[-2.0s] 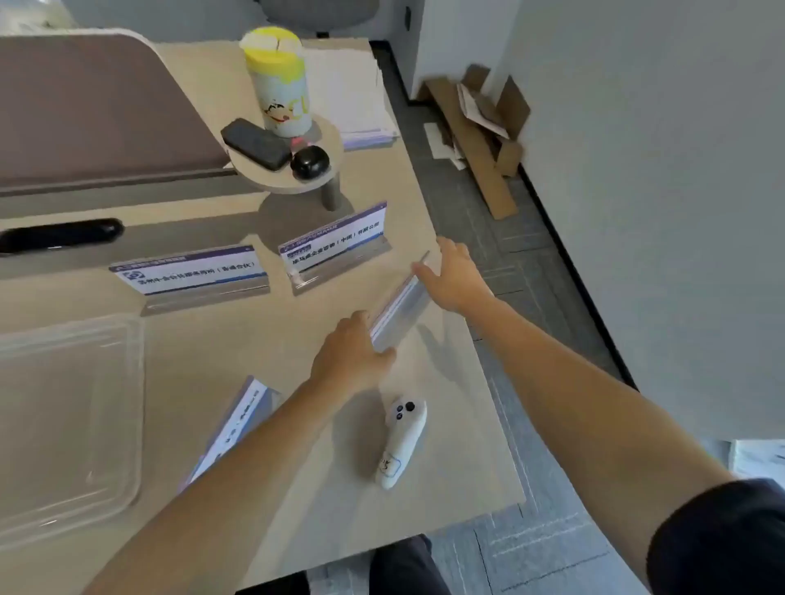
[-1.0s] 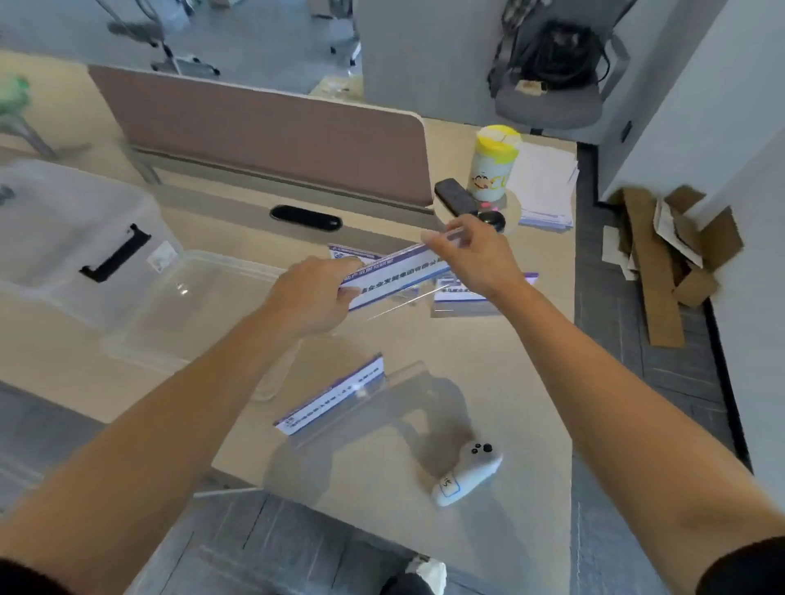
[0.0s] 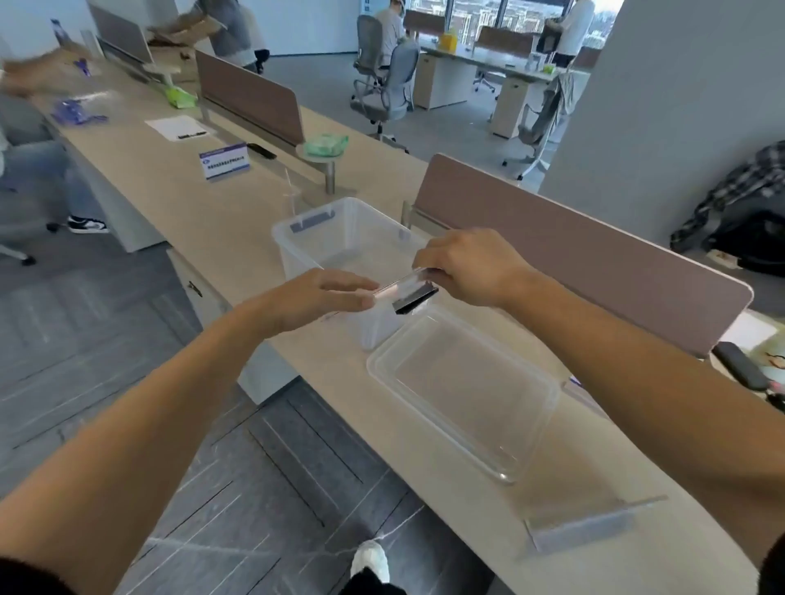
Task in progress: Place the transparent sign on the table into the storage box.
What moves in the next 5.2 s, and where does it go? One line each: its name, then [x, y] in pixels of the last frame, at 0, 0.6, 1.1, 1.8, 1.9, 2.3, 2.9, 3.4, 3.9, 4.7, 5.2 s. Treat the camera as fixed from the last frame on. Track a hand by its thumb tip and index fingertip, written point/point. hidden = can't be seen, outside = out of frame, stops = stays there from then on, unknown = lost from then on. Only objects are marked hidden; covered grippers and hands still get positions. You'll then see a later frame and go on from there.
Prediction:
clear acrylic name sign: [400, 290] [363, 205] [320, 175] [344, 180] [348, 187] [343, 224] [340, 266] [336, 257] [328, 247] stops
left hand: [377, 302]/[387, 289] [348, 215]/[353, 213] [294, 186]/[305, 186] [313, 194]/[324, 190] [318, 195]/[326, 201] [322, 225]/[331, 218] [312, 218]/[317, 210] [303, 212]/[314, 205] [303, 211]/[312, 197] [303, 213]/[312, 204] [303, 214]/[312, 205]
right hand: [421, 266]/[418, 268] [369, 201]/[376, 176] [316, 154]/[350, 129] [351, 147]/[362, 155] [355, 154]/[371, 160] [361, 209]/[362, 211] [352, 245]/[364, 242] [321, 246]/[354, 243] [312, 231]/[342, 235] [308, 234]/[337, 235] [308, 235]/[335, 237]

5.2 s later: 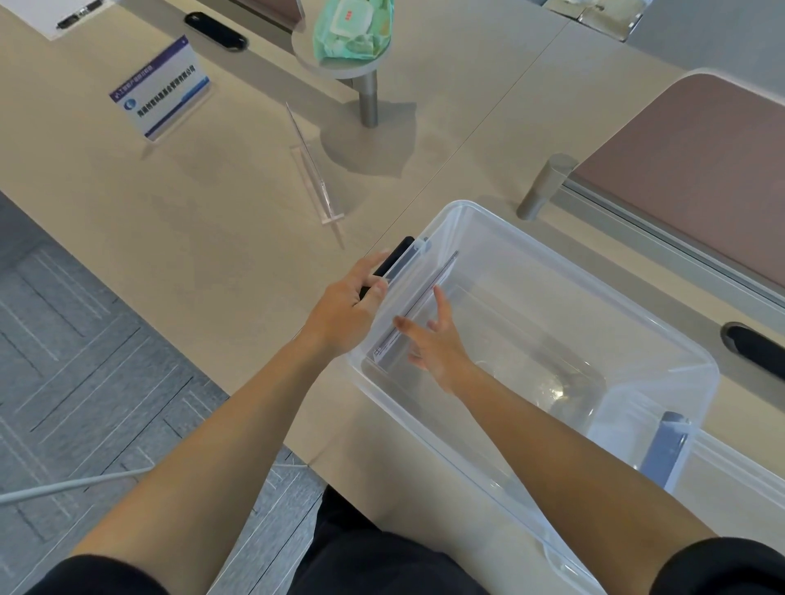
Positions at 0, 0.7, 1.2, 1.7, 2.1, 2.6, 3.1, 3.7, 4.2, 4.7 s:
left hand: [379, 282]/[390, 252] [380, 281]/[390, 255] [496, 326]/[515, 316] outside outside outside outside outside outside outside
right hand: [392, 314]/[431, 284] [390, 314]/[430, 285] [609, 350]/[595, 352] outside outside outside outside outside outside outside

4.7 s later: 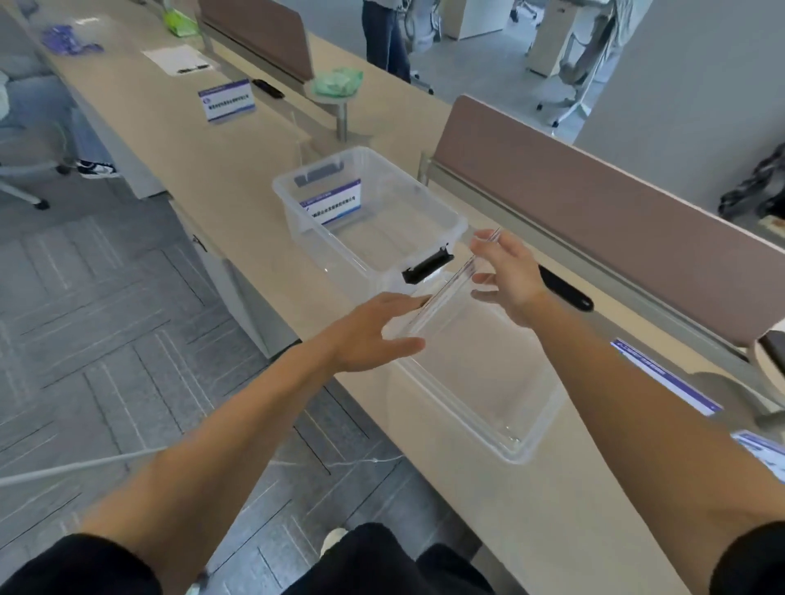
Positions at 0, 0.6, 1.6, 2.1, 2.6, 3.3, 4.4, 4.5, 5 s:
clear acrylic name sign: [449, 290] [404, 212] [339, 139] [354, 157] [355, 184] [348, 216] [338, 205] stops
left hand: [422, 339]/[429, 298] [386, 266]/[411, 220] [312, 182]/[325, 120] [321, 188]/[341, 165] [318, 190]/[332, 173] [317, 176]/[331, 163] stops
right hand: [466, 241]/[468, 240] [424, 158]/[421, 170] [363, 92]/[375, 112] [364, 119]/[384, 129] [378, 175]/[370, 169] [341, 202]/[381, 199] [327, 197]/[365, 190] [328, 197]/[366, 190] [327, 197]/[369, 197]

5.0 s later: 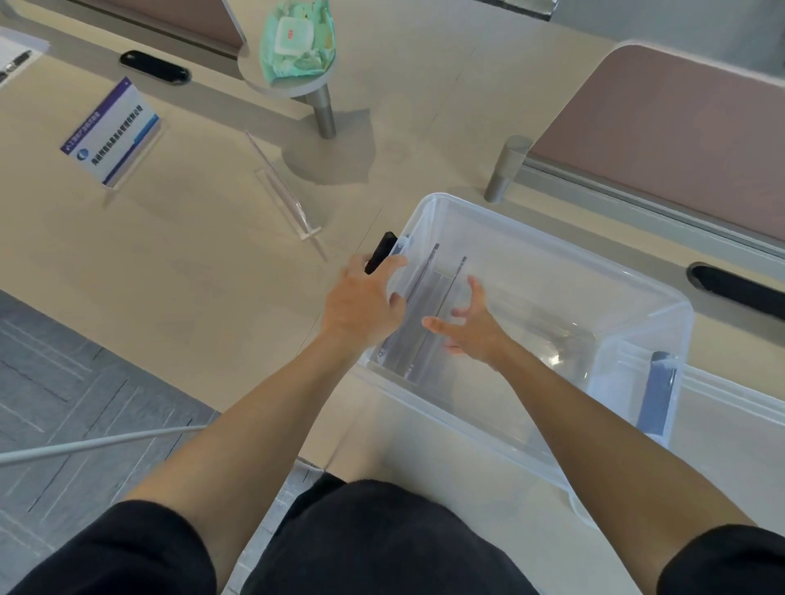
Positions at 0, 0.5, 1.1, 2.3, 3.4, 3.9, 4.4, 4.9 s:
left hand: [393, 294]/[401, 259] [500, 346]/[504, 318] outside outside outside outside outside outside
right hand: [421, 319]/[467, 271] [557, 388]/[582, 368] outside outside outside outside outside outside

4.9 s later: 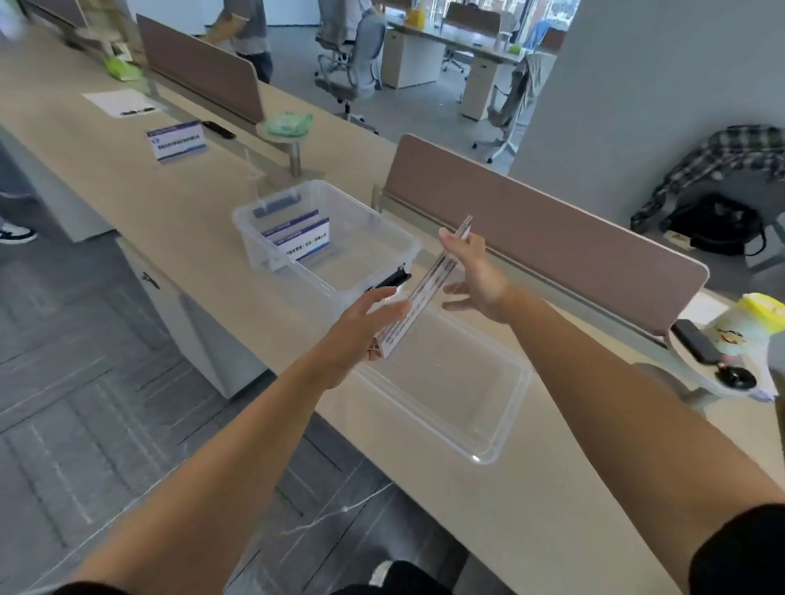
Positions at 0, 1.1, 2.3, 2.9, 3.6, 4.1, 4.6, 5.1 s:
clear acrylic name sign: [421, 292] [322, 206] [320, 254] [326, 262] [326, 264] [316, 258] [315, 255] [314, 248]
left hand: [410, 304]/[405, 292] [300, 216]/[299, 199] [286, 202]/[297, 190] [307, 216]/[308, 215] [286, 215]/[293, 198] [285, 198]/[290, 186] [284, 198]/[290, 187] [290, 205]/[296, 195]
right hand: [442, 231]/[451, 242] [331, 198]/[338, 198] [329, 240]/[322, 244] [338, 235]/[354, 235] [333, 238]/[346, 252] [324, 234]/[334, 246] [323, 233]/[332, 246] [330, 219]/[334, 231]

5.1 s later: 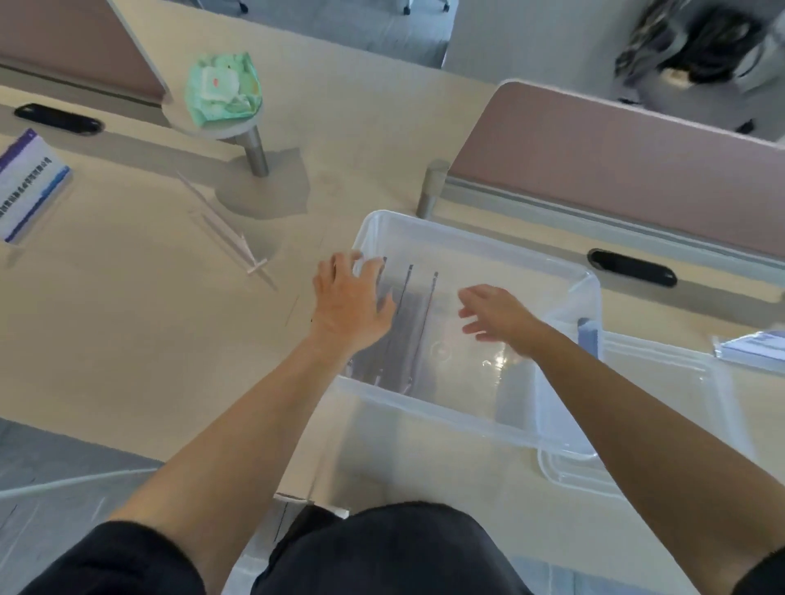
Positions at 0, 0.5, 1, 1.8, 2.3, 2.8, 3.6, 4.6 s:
clear acrylic name sign: [753, 350] [753, 350] [753, 350] [753, 350] [743, 353] [716, 359] [781, 371] [566, 328]
left hand: [387, 294]/[377, 264] [573, 375]/[571, 364] outside outside outside outside outside outside/[722, 426]
right hand: [462, 292]/[460, 300] [697, 445]/[694, 440] outside outside outside outside outside [683, 298]/[655, 303]

